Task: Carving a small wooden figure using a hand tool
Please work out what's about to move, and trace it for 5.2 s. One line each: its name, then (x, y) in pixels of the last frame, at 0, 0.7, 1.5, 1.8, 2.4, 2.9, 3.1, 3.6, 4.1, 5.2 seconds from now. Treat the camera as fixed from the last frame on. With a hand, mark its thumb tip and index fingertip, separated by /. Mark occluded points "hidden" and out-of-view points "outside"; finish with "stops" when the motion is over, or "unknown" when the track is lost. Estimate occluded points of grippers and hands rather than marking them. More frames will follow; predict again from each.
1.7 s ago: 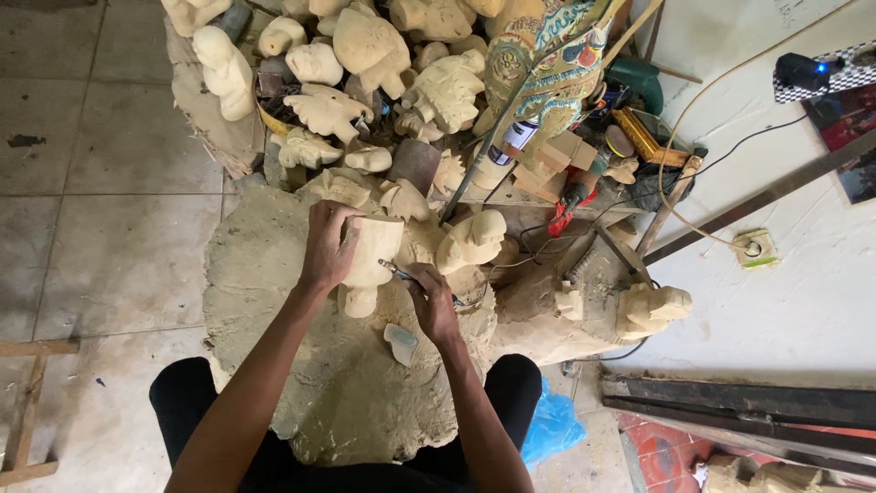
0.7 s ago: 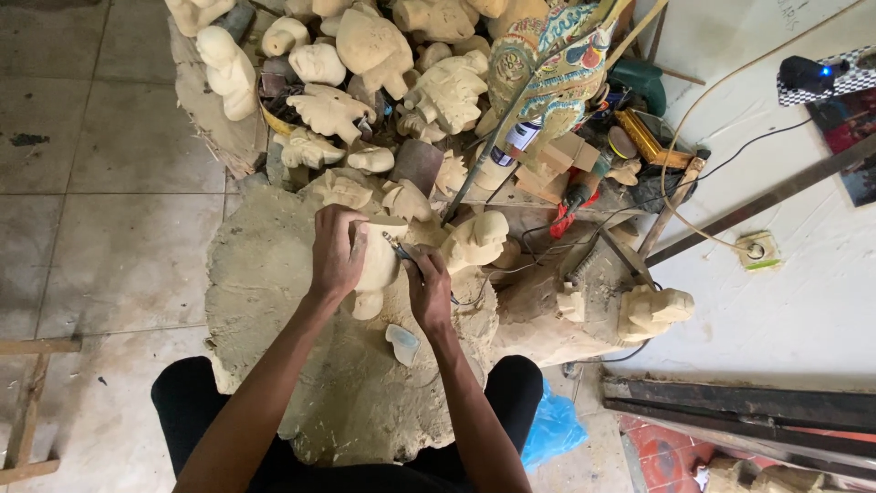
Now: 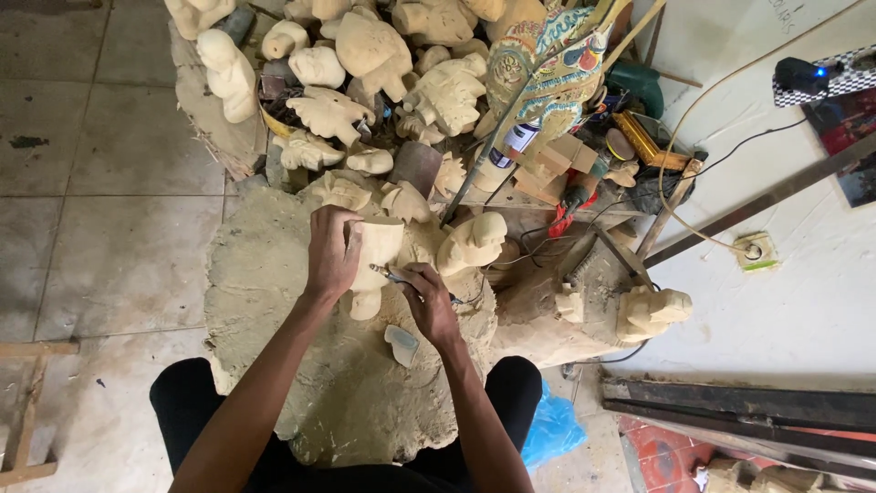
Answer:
pale wooden figure with flat base: (372, 262) (374, 262) (380, 266) (377, 264) (376, 264) (377, 263) (373, 260) (380, 267) (380, 263) (387, 232)
small dark-handled carving tool: (402, 281) (405, 278) (410, 256) (408, 258) (406, 260) (418, 269) (421, 262) stops
left hand: (359, 224)/(361, 221) (362, 223)/(366, 218) (373, 222)/(380, 221) (368, 220)/(376, 219) (364, 220)/(374, 218) (378, 232)/(375, 216) (383, 251)/(372, 213) (390, 254)/(377, 221) (394, 259)/(368, 219) (399, 252)/(377, 213)
right hand: (399, 281)/(392, 271) (400, 276)/(393, 267) (407, 259)/(402, 248) (407, 263)/(401, 252) (405, 265)/(400, 253) (415, 270)/(410, 262) (416, 265)/(416, 253) (407, 256)/(408, 249) (410, 255)/(412, 259) (415, 255)/(419, 241)

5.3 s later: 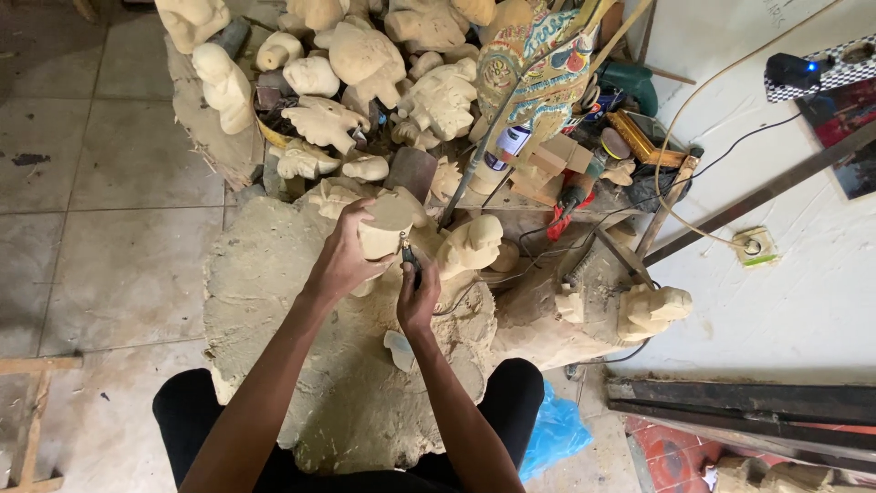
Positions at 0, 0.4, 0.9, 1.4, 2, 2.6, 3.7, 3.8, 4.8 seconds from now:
left hand: (393, 257)/(371, 217) (393, 255)/(367, 218) (390, 252)/(365, 215) (391, 250)/(366, 214) (391, 249)/(365, 214) (394, 248)/(370, 212) (388, 250)/(366, 213) (387, 250)/(364, 212) (389, 242)/(363, 201)

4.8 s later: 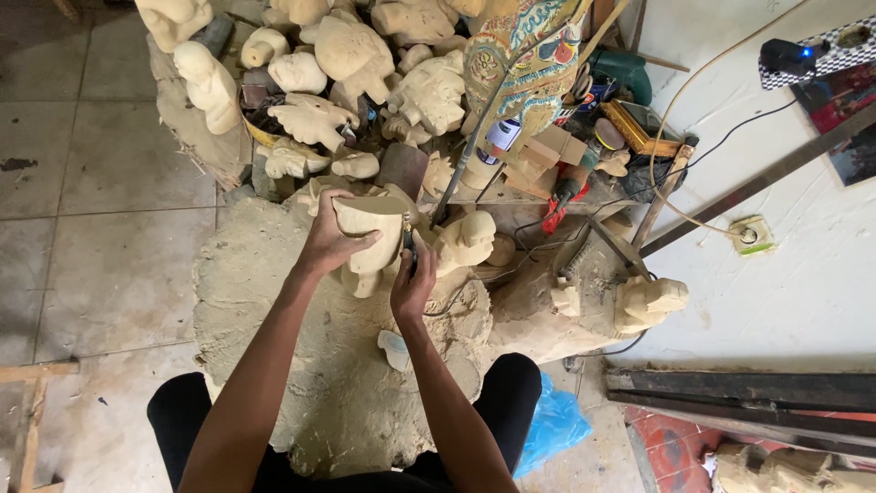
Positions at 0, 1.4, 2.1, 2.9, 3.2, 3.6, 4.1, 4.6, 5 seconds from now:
left hand: (382, 238)/(354, 198) (385, 240)/(357, 198) (384, 237)/(355, 196) (385, 242)/(357, 202) (386, 243)/(358, 201) (389, 242)/(360, 201) (401, 241)/(371, 200) stops

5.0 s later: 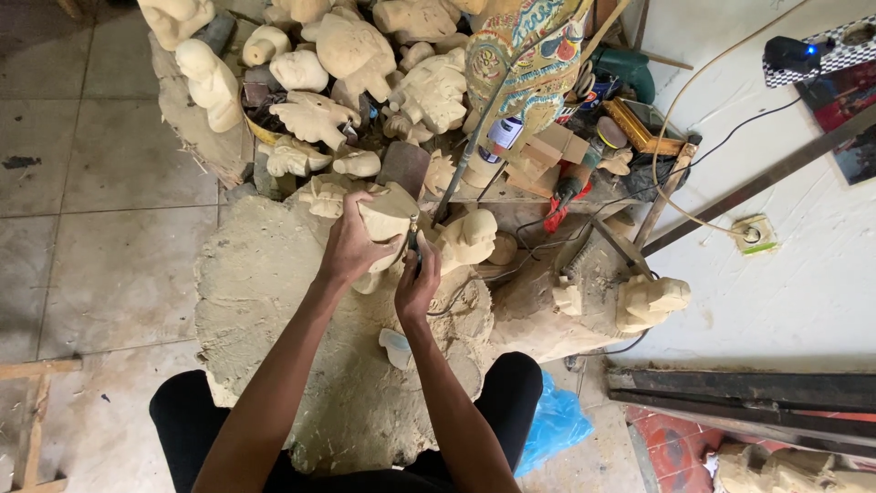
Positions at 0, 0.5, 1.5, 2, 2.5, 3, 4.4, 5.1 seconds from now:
left hand: (402, 239)/(372, 199) (404, 239)/(374, 200) (400, 242)/(368, 201) (398, 241)/(365, 202) (399, 243)/(371, 202) (396, 242)/(367, 201) (384, 249)/(358, 208) (387, 249)/(362, 207)
right hand: (414, 249)/(420, 231) (414, 250)/(420, 232) (417, 247)/(423, 231) (413, 250)/(418, 232) (420, 247)/(427, 230) (414, 251)/(421, 233) (409, 252)/(414, 237) (403, 258)/(402, 238)

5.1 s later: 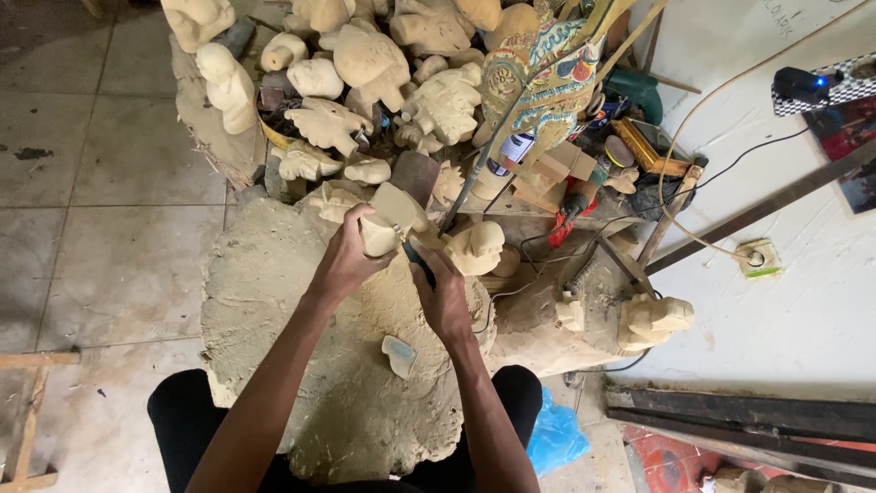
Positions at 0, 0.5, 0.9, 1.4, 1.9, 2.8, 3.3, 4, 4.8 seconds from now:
small dark-handled carving tool: (416, 257) (426, 258) (429, 255) (433, 254) (431, 255) (423, 255) (422, 260) (434, 251) (429, 264)
left hand: (394, 255)/(371, 213) (394, 259)/(373, 215) (398, 257)/(375, 211) (393, 250)/(376, 206) (377, 220)/(366, 207) (347, 215)/(360, 209) (352, 214)/(363, 210) stops
right hand: (410, 264)/(409, 245) (421, 263)/(420, 241) (426, 260)/(425, 244) (428, 260)/(430, 239) (428, 263)/(428, 245) (420, 261)/(418, 257) (421, 261)/(418, 256) (434, 261)/(434, 244) (425, 271)/(424, 260)

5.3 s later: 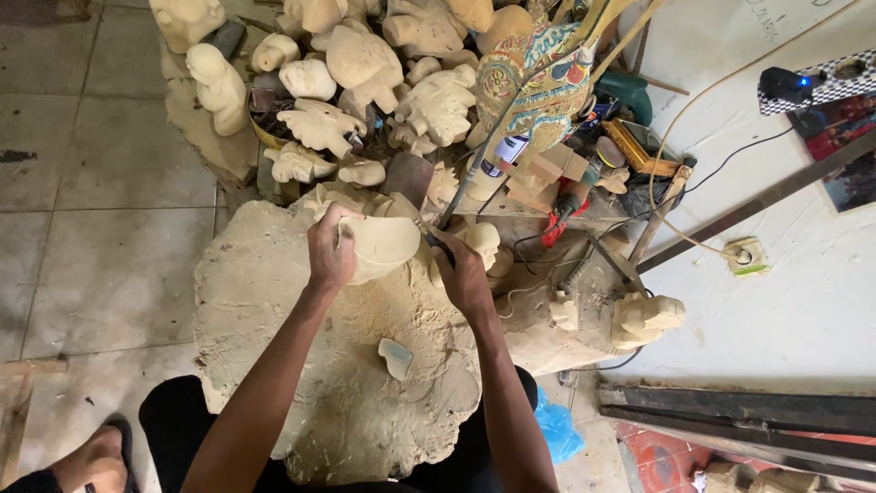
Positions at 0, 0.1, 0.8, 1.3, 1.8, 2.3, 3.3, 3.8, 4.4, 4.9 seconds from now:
pale wooden figure with flat base: (376, 245) (376, 247) (383, 246) (387, 248) (389, 249) (396, 245) (384, 243) stops
small dark-handled carving tool: (437, 242) (435, 242) (435, 254) (419, 258) (413, 253) (443, 242) (437, 259) (432, 268) (427, 274) (427, 275)
left hand: (349, 231)/(363, 221) (350, 230)/(364, 220) (358, 232)/(368, 221) (368, 235)/(374, 226) (376, 241)/(380, 228) (371, 239)/(378, 226) (357, 233)/(366, 222) (352, 233)/(365, 224) stops
right hand: (433, 248)/(433, 233) (434, 250)/(431, 233) (436, 259)/(432, 244) (423, 264)/(416, 248) (415, 261)/(409, 239) (443, 248)/(439, 228) (436, 264)/(431, 242) (432, 275)/(429, 256) (427, 284)/(424, 266) (428, 285)/(427, 269)

